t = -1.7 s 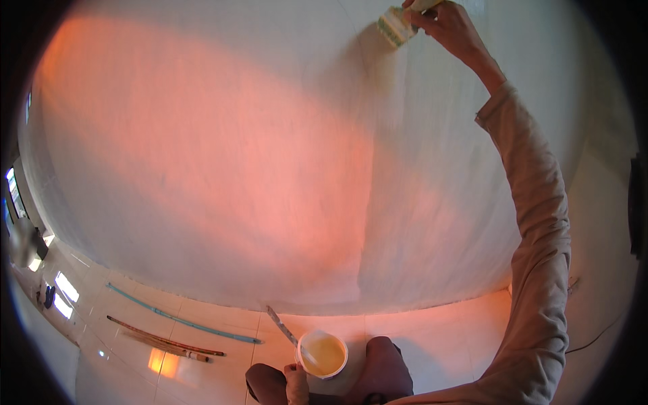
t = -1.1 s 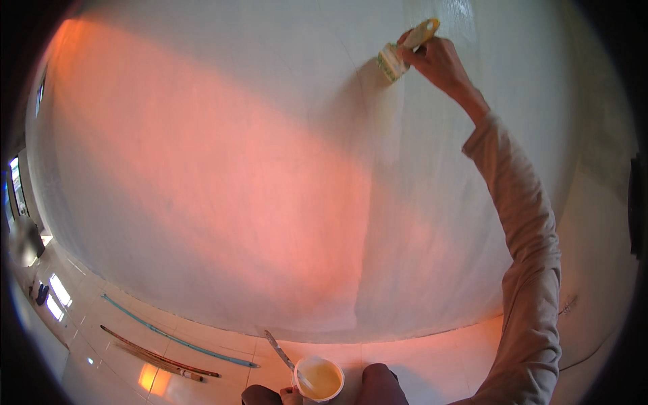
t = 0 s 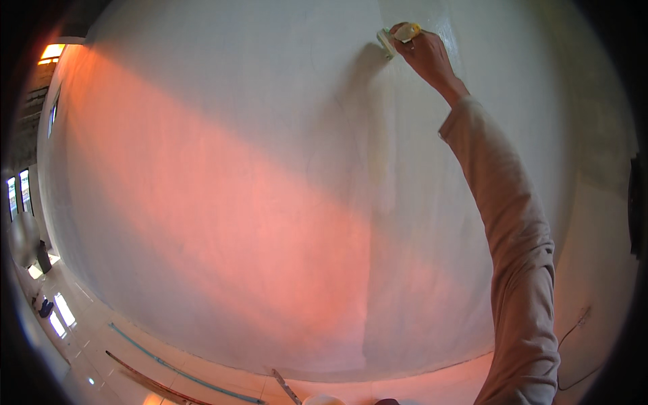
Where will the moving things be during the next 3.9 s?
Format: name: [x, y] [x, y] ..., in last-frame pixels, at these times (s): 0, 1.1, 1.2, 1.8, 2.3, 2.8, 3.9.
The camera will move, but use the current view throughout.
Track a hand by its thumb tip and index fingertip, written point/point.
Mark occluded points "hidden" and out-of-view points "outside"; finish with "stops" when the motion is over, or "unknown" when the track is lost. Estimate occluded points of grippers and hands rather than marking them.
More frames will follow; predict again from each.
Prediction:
paintbrush with yellow handle: [397, 37] [412, 208] [405, 203] [393, 147] [394, 224] [390, 197] [385, 93]
small white paint bucket: [323, 401] outside outside outside outside outside outside
thin flat metal strip: [287, 388] [293, 388] [292, 392] [289, 394] [276, 394] [264, 400] [270, 391]
right hand: [392, 38]/[393, 33] [410, 212]/[407, 204] [403, 207]/[399, 200] [397, 157]/[383, 144] [400, 232]/[393, 224] [395, 213]/[388, 199] [390, 105]/[380, 90]

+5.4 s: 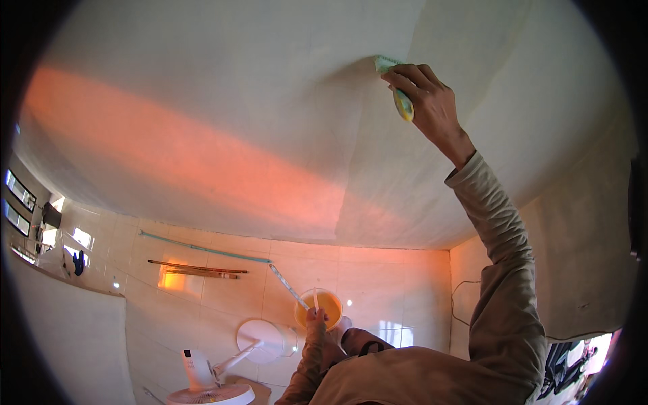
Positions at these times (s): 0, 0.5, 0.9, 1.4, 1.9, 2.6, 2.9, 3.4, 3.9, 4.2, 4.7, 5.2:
paintbrush with yellow handle: [394, 84] [384, 106] [401, 63] [403, 88] [393, 139] [401, 128] [380, 172] [364, 203] [354, 212] [375, 177] [362, 212] [385, 153]
thin flat metal strip: [290, 288] [288, 287] [286, 287] [286, 288] [286, 288] [289, 286] [288, 292] [286, 298] stops
left hand: [321, 308]/[321, 309] [320, 309]/[320, 310] [317, 308]/[319, 309] [317, 309]/[318, 310] [318, 309]/[319, 310] [319, 311]/[321, 311] [319, 315]/[320, 317] [315, 321]/[315, 323] stops
right hand: [402, 89]/[388, 77] [394, 112]/[380, 102] [402, 80]/[392, 64] [410, 91]/[399, 81] [395, 154]/[387, 143] [402, 144]/[395, 134] [378, 187]/[374, 177] [364, 214]/[357, 206] [354, 220]/[351, 214] [377, 187]/[368, 176] [362, 220]/[358, 214] [388, 159]/[380, 148]

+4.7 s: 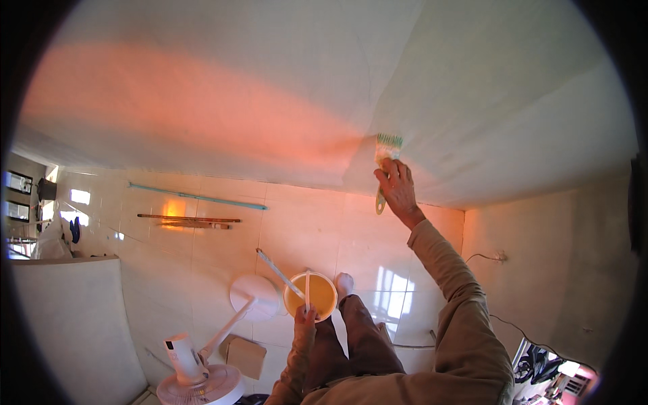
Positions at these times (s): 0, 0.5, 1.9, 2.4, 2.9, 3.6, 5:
paintbrush with yellow handle: [385, 170] [459, 99] hidden hidden hidden hidden hidden
thin flat metal strip: [280, 273] [285, 272] [279, 260] stops
left hand: [313, 307]/[313, 306] [316, 303]/[317, 302] [315, 290]/[318, 293] stops
right hand: [383, 181]/[379, 173] [460, 111]/[454, 90] unknown

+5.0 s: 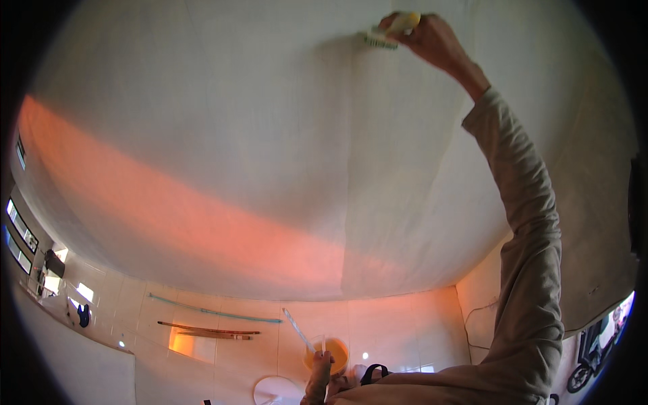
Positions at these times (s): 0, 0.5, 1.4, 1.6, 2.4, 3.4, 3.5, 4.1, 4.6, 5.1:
paintbrush with yellow handle: [390, 31] [379, 152] [383, 141] [373, 227] [387, 312] hidden hidden [343, 310] [358, 306] [379, 202]
small white paint bucket: [327, 356] [327, 357] [327, 355] [327, 353] [330, 338] [327, 331] [326, 331] [321, 324] [314, 320] [311, 321]
thin flat metal strip: [299, 331] [300, 332] [299, 329] [299, 328] [303, 301] [295, 284] [295, 284] [283, 283] [273, 281] [270, 289]
left hand: [328, 351]/[330, 355] [326, 353]/[329, 357] [326, 352]/[328, 355] [327, 351]/[328, 352] [327, 331]/[330, 334] [325, 313]/[333, 316] [323, 313]/[332, 316] [313, 308]/[323, 313] [304, 308]/[314, 316] [298, 311]/[305, 319]
right hand: [390, 35]/[385, 25] [383, 162]/[371, 152] [385, 153]/[372, 143] [378, 239]/[368, 232] [393, 305]/[389, 309] [326, 317]/[331, 314] [326, 317]/[330, 314] [343, 309]/[342, 311] [383, 302]/[367, 303] [391, 203]/[387, 197]

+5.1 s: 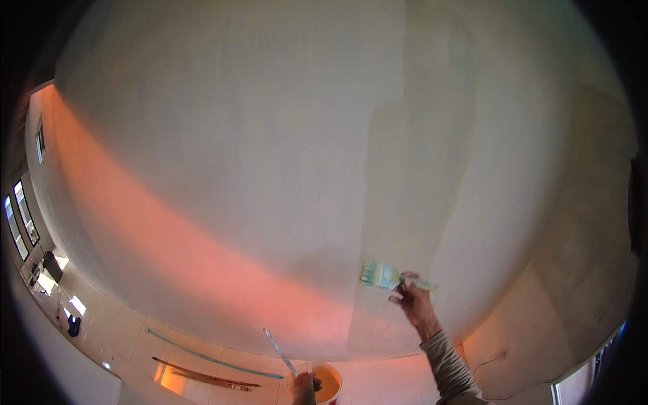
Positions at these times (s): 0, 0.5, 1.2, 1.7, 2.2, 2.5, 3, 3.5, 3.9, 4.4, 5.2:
paintbrush with yellow handle: [397, 279] [418, 99] [386, 55] [372, 21] [372, 37] [380, 96] [355, 134] [339, 37] [331, 23] [342, 105] [346, 80]
small white paint bucket: [320, 385] [316, 383] [309, 371] [307, 368] [305, 364] [307, 371] [299, 377] [298, 366] [296, 365] [302, 372] [301, 377]
thin flat metal strip: [280, 352] [281, 363] [274, 364] [259, 356] [272, 358] [278, 361] [270, 366] [265, 360] [265, 357] [271, 360] [269, 364]
left hand: [308, 375]/[314, 383] [307, 377]/[304, 374] [303, 371]/[300, 367] [302, 360]/[299, 356] [303, 364]/[299, 361] [303, 374]/[299, 369] [294, 377]/[290, 375] [294, 370]/[290, 367] [294, 367]/[291, 365] [298, 374]/[292, 371] [297, 376]/[294, 374]
right hand: [408, 281]/[404, 275] [421, 99]/[415, 91] [388, 52]/[386, 46] [375, 17]/[374, 11] [378, 36]/[374, 28] [381, 101]/[375, 93] [357, 140]/[350, 132] [342, 30]/[341, 25] [335, 24]/[326, 20] [350, 108]/[339, 104] [351, 82]/[343, 74]

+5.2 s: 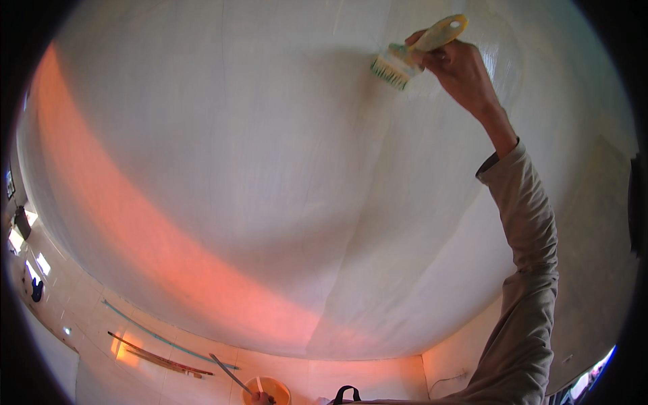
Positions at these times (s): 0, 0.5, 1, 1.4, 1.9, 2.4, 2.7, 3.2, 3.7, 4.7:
paintbrush with yellow handle: [414, 54] [372, 190] [403, 111] [377, 167] [427, 85] [418, 141] [449, 98] [433, 141] [451, 65] [477, 33]
thin flat metal strip: [232, 375] [231, 376] [233, 373] [232, 374] [230, 371] [232, 370] [232, 369] [230, 373] [230, 365] [225, 362]
right hand: [421, 58]/[411, 44] [378, 200]/[368, 190] [400, 121]/[393, 108] [382, 178]/[373, 167] [428, 90]/[418, 79] [423, 148]/[418, 136] [447, 104]/[442, 90] [435, 141]/[431, 128] [454, 71]/[448, 58] [476, 35]/[474, 26]

